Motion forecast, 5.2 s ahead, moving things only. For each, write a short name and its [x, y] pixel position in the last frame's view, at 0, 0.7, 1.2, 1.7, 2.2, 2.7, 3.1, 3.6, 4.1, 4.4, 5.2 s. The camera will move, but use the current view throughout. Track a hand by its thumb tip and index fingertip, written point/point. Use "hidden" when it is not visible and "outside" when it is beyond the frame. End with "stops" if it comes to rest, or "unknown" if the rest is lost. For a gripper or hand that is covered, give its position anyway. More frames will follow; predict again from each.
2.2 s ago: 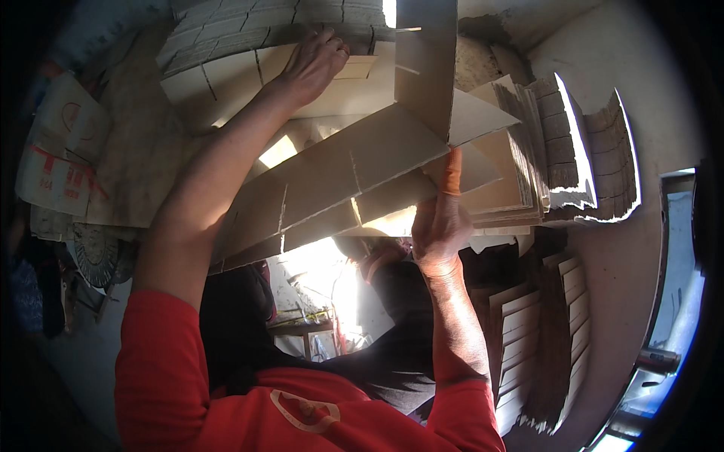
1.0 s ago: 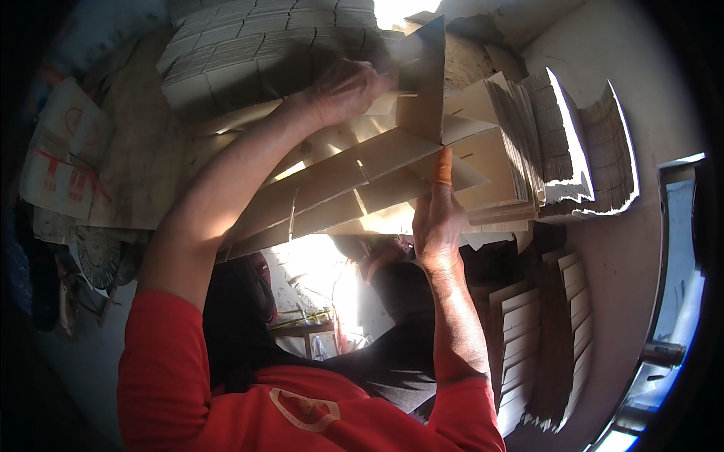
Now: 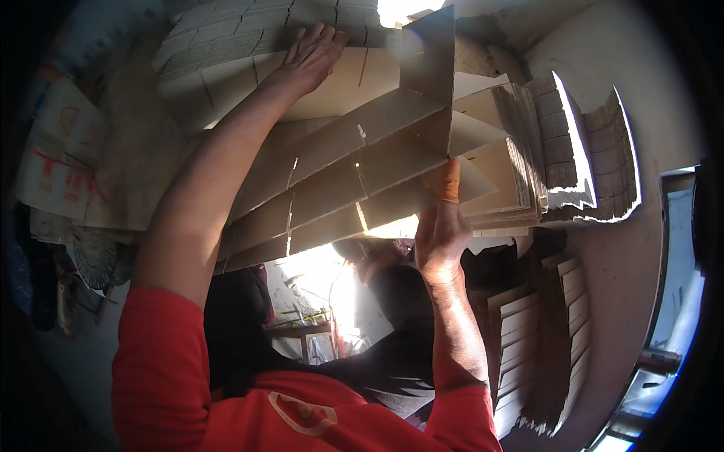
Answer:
cardboard divider grid: [360, 169] [359, 175] [361, 178] [362, 182] [360, 174] [339, 170] [330, 164] [322, 158] [301, 164] [292, 155] [283, 158]
long slotted cardboard strip: [334, 141] [332, 149] [336, 151] [338, 156] [343, 156] [323, 138] [320, 132] [318, 124] hidden hidden hidden
long slotted cardboard strip: [271, 79] [278, 91] [281, 91] [290, 109] [308, 116] [322, 103] [317, 99] [307, 93] hidden hidden hidden
short slotted cardboard sheet: hidden hidden hidden hidden hidden [487, 146] [487, 146] [485, 140] [526, 100] [446, 132] [422, 132]
left hand: [327, 61]/[333, 45] [355, 63]/[362, 63] [356, 68]/[365, 70] [361, 87]/[365, 85] [363, 98]/[367, 89] [306, 112]/[315, 82] [252, 146]/[251, 116] [234, 122]/[238, 108] [298, 221]/[301, 191] [302, 203]/[302, 189] [314, 200]/[317, 190]
right hand: [433, 198]/[456, 157] [432, 209]/[456, 170] [443, 219]/[458, 171] [444, 216]/[455, 165] [436, 214]/[445, 165] [453, 201]/[447, 161] [506, 175]/[520, 159] [503, 160]/[518, 155] [560, 136]/[587, 108] [498, 158]/[513, 105] [481, 154]/[491, 97]

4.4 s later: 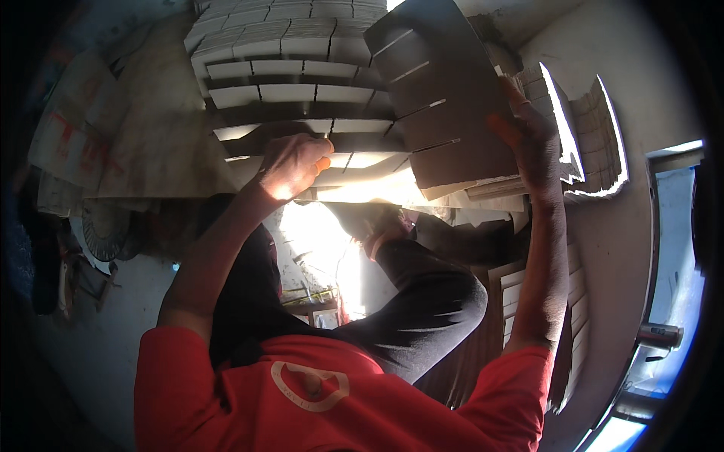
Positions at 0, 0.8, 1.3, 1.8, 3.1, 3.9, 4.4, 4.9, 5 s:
cardboard divider grid: [317, 122] [310, 123] [305, 121] [304, 122] [338, 130] [298, 126] [296, 125] [311, 127] [309, 124]
short slotted cardboard sheet: [447, 96] [430, 96] [396, 107] [391, 108] [394, 134] hidden hidden hidden hidden
short slotted cardboard sheet: hidden hidden [469, 112] [469, 112] [487, 121] [381, 91] [370, 91] [349, 104] [341, 103]
left hand: [324, 164]/[324, 152] [336, 160]/[339, 151] [336, 162]/[339, 151] [336, 159]/[337, 149] [300, 164]/[297, 139] [297, 164]/[299, 152] [292, 161]/[300, 151] [300, 158]/[302, 146] [302, 157]/[304, 145]
right hand: [489, 120]/[499, 80] [475, 117]/[481, 74] [430, 129]/[425, 89] [425, 135]/[419, 81] [513, 133]/[518, 145] [427, 130]/[450, 72] [411, 130]/[429, 75] [383, 143]/[385, 88] [379, 145]/[380, 92]

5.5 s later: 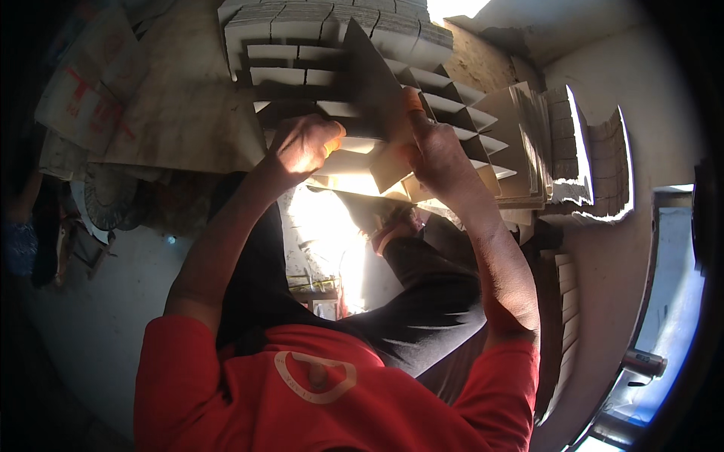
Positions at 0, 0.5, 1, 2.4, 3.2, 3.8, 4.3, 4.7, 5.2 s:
cardboard divider grid: [351, 115] [363, 122] [385, 125] [320, 121] [354, 112] [355, 115] [360, 122] [362, 126] [365, 126]
short slotted cardboard sheet: [377, 104] [377, 127] [377, 127] hidden hidden hidden hidden hidden hidden
short slotted cardboard sheet: [507, 138] [507, 138] [508, 139] [338, 83] [308, 94] [311, 117] stops
left hand: [335, 145]/[338, 133] [332, 157]/[337, 134] [307, 158]/[315, 127] [305, 148]/[312, 135] [310, 143]/[315, 128] [302, 141]/[306, 132] [309, 150]/[317, 146] [304, 136]/[315, 131] [250, 143]/[248, 132]
right hand: [411, 144]/[413, 90] [474, 140]/[481, 120] [524, 157]/[541, 155] [384, 95]/[386, 36] [350, 128]/[342, 87] [343, 157]/[335, 100] [333, 170]/[327, 117] [329, 168]/[327, 118] [409, 92]/[434, 75]

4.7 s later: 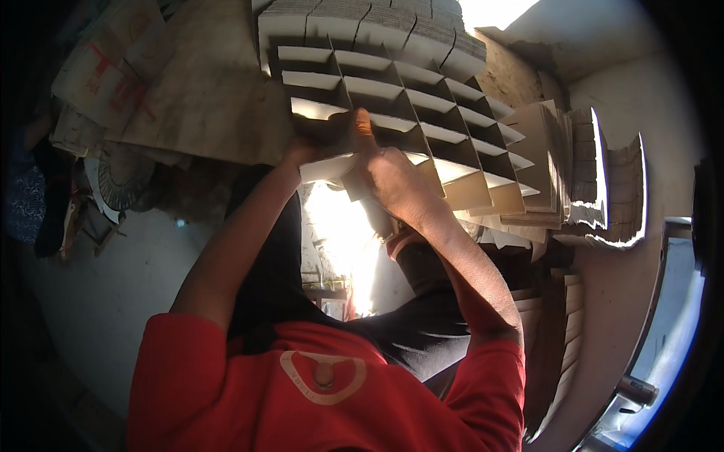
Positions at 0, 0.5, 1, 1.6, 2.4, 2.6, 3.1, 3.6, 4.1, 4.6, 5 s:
cardboard divider grid: [390, 130] [392, 130] [405, 164] [485, 260] [501, 357] [501, 358] hidden hidden hidden hidden hidden
short slotted cardboard sheet: hidden [522, 159] [522, 159] [522, 159] [522, 159] [522, 159] [522, 159] [522, 159] [574, 118] [529, 84] [521, 81]
left hand: [330, 135]/[341, 130] [274, 137]/[272, 125] [330, 136]/[355, 96] [408, 203]/[439, 187] [338, 212]/[357, 197] [332, 211]/[350, 195] [327, 209]/[337, 197] [335, 194]/[343, 179] [408, 56]/[419, 34] [409, 59]/[416, 54] [419, 61]/[427, 54]
right hand: [356, 170]/[358, 119] [442, 101]/[467, 86] [389, 169]/[404, 151] [449, 248]/[459, 230] [499, 380]/[509, 375] [492, 383]/[507, 375] [557, 260]/[562, 258] [540, 180]/[551, 181] [566, 166]/[577, 168] [530, 142]/[555, 129] [521, 140]/[549, 125]

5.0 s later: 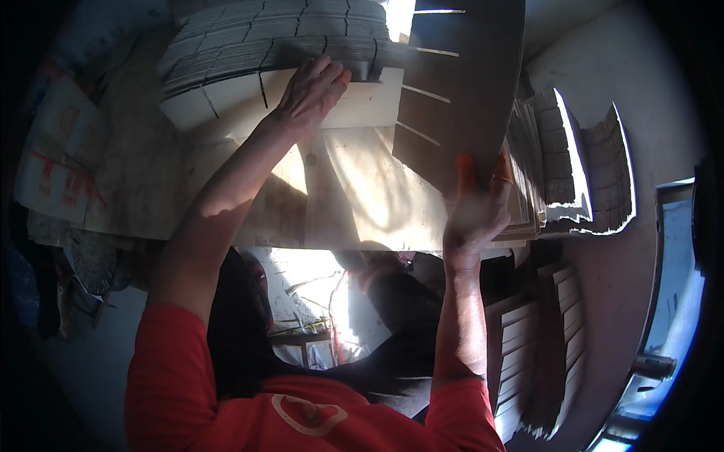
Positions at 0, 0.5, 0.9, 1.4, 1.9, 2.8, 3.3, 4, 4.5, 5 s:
short slotted cardboard sheet: [458, 90] [455, 96] [443, 101] [426, 103] [409, 113] [424, 100] [430, 97] [422, 103] [418, 110] [417, 97]
long slotted cardboard strip: [277, 99] [279, 96] [290, 120] [308, 141] [318, 149] [332, 191] [330, 196] [335, 203] [339, 206] [334, 215]
long slotted cardboard strip: hidden hidden hidden [281, 93] [281, 93] [281, 93] [274, 95] [296, 137] [320, 148] [330, 177]
left hand: [340, 91]/[347, 80] [333, 99]/[339, 98] [354, 135]/[356, 134] [370, 160]/[371, 158] [363, 162]/[366, 162] [358, 162]/[349, 139] [328, 77]/[335, 72] [353, 117]/[359, 114] [374, 162]/[377, 155] [329, 72]/[336, 52]
right hand: [469, 165]/[501, 141] [467, 168]/[499, 144] [456, 168]/[485, 144] [444, 173]/[465, 150] [433, 178]/[450, 150] [420, 189]/[454, 153] [420, 186]/[462, 148] [426, 191]/[458, 149] [421, 198]/[446, 154] [415, 194]/[440, 156]

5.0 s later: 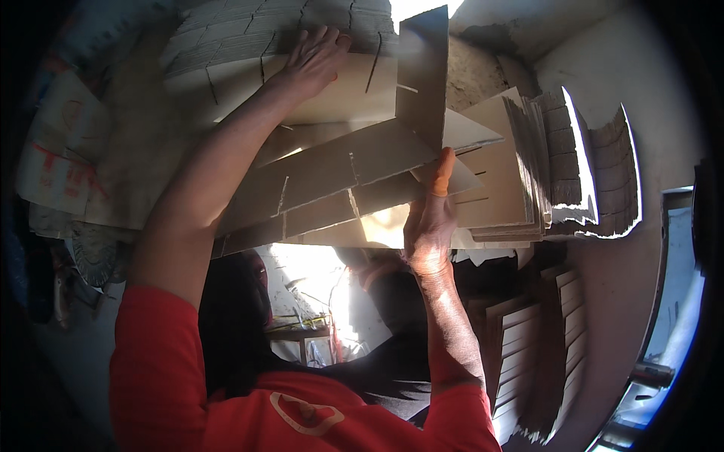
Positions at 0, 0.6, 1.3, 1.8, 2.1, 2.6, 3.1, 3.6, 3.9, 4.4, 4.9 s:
short slotted cardboard sheet: [422, 90] [425, 90] [432, 94] [424, 99] [425, 104] [421, 101] [422, 100] [421, 113] [415, 130] [419, 170] [425, 169]
long slotted cardboard strip: [334, 209] [338, 221] [343, 229] [342, 223] [341, 221] [338, 223] [342, 225] [343, 228] [346, 222] [344, 218] [331, 208]
long slotted cardboard strip: [328, 169] [331, 184] [340, 194] [340, 191] [337, 193] [334, 196] [337, 196] [338, 199] [343, 201] [358, 184] [333, 179]
long slotted cardboard strip: [277, 85] [275, 90] [280, 93] [286, 107] [296, 119] [323, 146] [332, 148] [338, 153] [338, 162] [359, 142] [333, 143]
long slotted cardboard strip: hidden hidden hidden hidden [277, 85] [277, 85] [279, 91] [283, 104] [295, 114] [359, 110] [335, 110]
left hand: [333, 64]/[340, 44] [334, 67]/[344, 65] [345, 70]/[360, 61] [358, 85]/[367, 82] [368, 99]/[383, 97] [352, 62]/[360, 46] [338, 63]/[350, 57] [352, 73]/[357, 70] [363, 84]/[369, 81] [361, 89]/[364, 74] [300, 136]/[305, 110]
right hand: [418, 190]/[445, 151] [427, 195]/[455, 156] [432, 201]/[464, 168] [434, 202]/[456, 160] [433, 207]/[454, 159] [428, 205]/[450, 164] [428, 203]/[452, 164] [434, 213]/[451, 170] [435, 223]/[444, 167] [442, 208]/[436, 150] [463, 194]/[480, 159]

